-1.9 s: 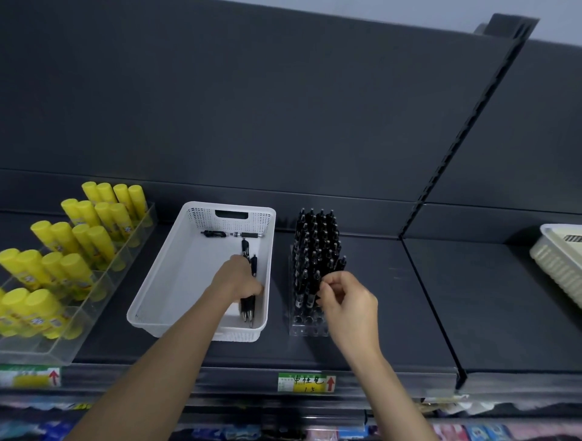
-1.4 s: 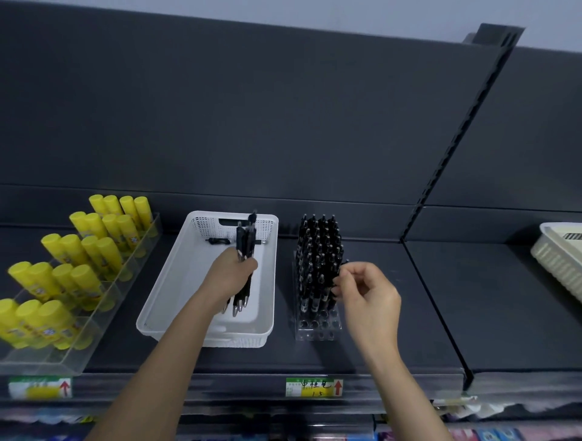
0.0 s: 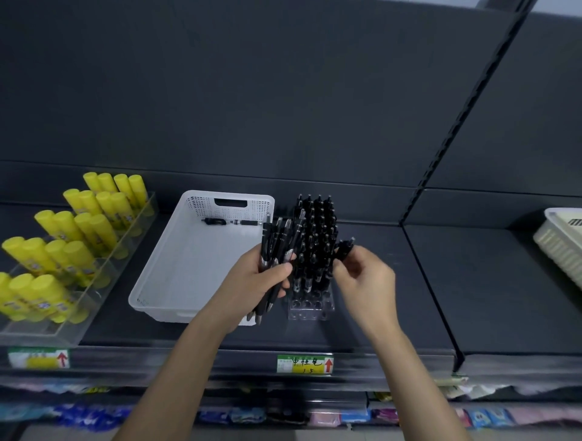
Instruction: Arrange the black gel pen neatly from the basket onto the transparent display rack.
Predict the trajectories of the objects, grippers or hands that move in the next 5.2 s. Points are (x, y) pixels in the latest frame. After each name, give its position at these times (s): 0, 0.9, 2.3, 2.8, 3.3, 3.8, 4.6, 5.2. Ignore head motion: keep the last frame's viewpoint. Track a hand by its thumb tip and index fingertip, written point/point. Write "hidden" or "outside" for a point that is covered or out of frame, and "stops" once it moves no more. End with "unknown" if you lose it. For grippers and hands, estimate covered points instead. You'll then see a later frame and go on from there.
bunch of black gel pens: (276, 266) (275, 268) (259, 278) (279, 287) (247, 277) (251, 281) (278, 257) (287, 261)
black gel pen: hidden (303, 255) (336, 273) hidden hidden hidden hidden hidden
black gel pen: hidden hidden (274, 259) (309, 272) (316, 273) (300, 285) hidden hidden
black gel pen: hidden hidden hidden hidden hidden hidden (325, 262) (312, 282)
left hand: (289, 265)/(295, 257) (289, 270)/(295, 267) (273, 267)/(278, 267) (300, 286)/(309, 282) (261, 265)/(254, 275) (260, 263)/(266, 268) (278, 272)/(290, 268) (277, 275)/(287, 282)
right hand: (338, 260)/(336, 265) (326, 272)/(334, 280) (336, 273)/(344, 285) (307, 271)/(310, 284) (310, 269)/(321, 281) (294, 279)/(306, 285) (328, 251)/(334, 252) (308, 281)/(316, 283)

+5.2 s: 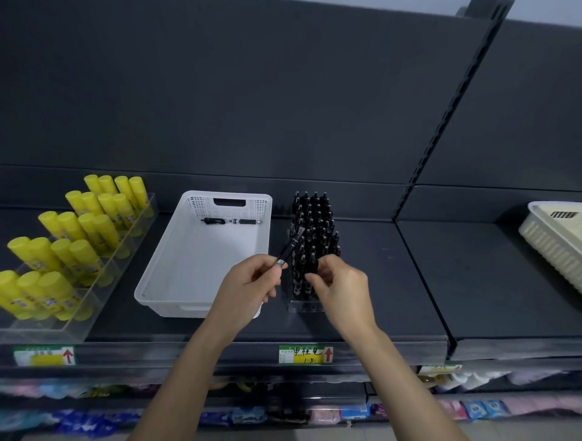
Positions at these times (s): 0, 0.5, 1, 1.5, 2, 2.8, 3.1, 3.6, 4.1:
bunch of black gel pens: (287, 253) (294, 255) (316, 261) (335, 263) (326, 274) hidden hidden hidden hidden
black gel pen: (231, 221) (231, 221) (231, 221) (231, 221) (231, 221) (231, 221) (231, 221) (232, 229) (218, 221)
left hand: (278, 266)/(287, 272) (288, 274)/(290, 274) (309, 279)/(310, 275) (265, 266)/(263, 264) (262, 264)/(261, 268) (215, 249)/(209, 234) (216, 246)/(218, 225) (208, 228)/(215, 225) (200, 221)/(203, 223)
right hand: (308, 272)/(315, 274) (310, 276)/(318, 277) (306, 257)/(318, 264) (331, 257)/(337, 266) (318, 273)/(327, 273) (259, 263)/(251, 229) (266, 262)/(261, 223) (266, 264)/(255, 237) (243, 248)/(250, 227)

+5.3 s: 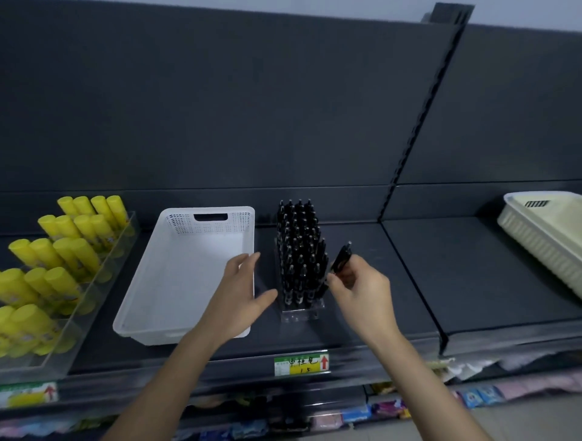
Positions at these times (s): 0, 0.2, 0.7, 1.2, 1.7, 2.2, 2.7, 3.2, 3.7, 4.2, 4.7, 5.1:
white plastic basket: (191, 274) (191, 274) (191, 274) (191, 274) (197, 274) (188, 196) (208, 107) (404, 136) outside outside outside outside
black gel pen: (335, 268) (332, 272) (324, 289) hidden hidden hidden hidden hidden hidden hidden hidden hidden
left hand: (275, 288)/(258, 248) (275, 291)/(261, 254) (265, 287)/(255, 254) (151, 277)/(134, 264) (150, 272)/(145, 273) (125, 198)/(121, 192) (124, 112)/(130, 105) (325, 130)/(331, 139) (552, 211)/(548, 220) outside outside outside
right hand: (331, 273)/(338, 279) (328, 275)/(337, 283) (317, 300)/(326, 291) (298, 308)/(304, 289) (292, 298)/(302, 265) (306, 209)/(324, 183) (305, 152)/(285, 120) (485, 185)/(472, 148) outside outside outside outside

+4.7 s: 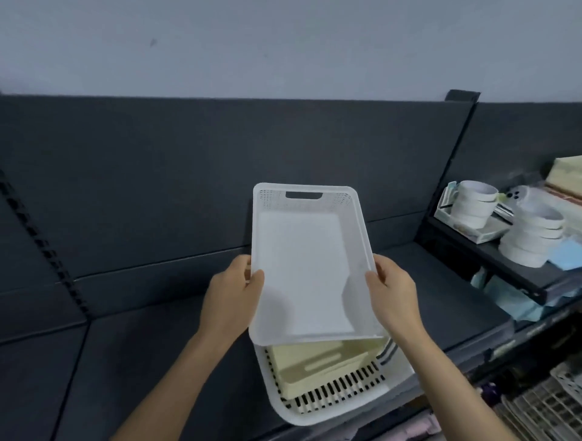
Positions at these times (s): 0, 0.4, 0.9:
white plastic basket: (313, 266) (325, 284) (328, 301)
left hand: (256, 270)/(252, 284) (262, 297)/(258, 311) (260, 317)/(259, 333)
right hand: (373, 271)/(356, 262) (373, 282)/(352, 270) (368, 297)/(348, 277)

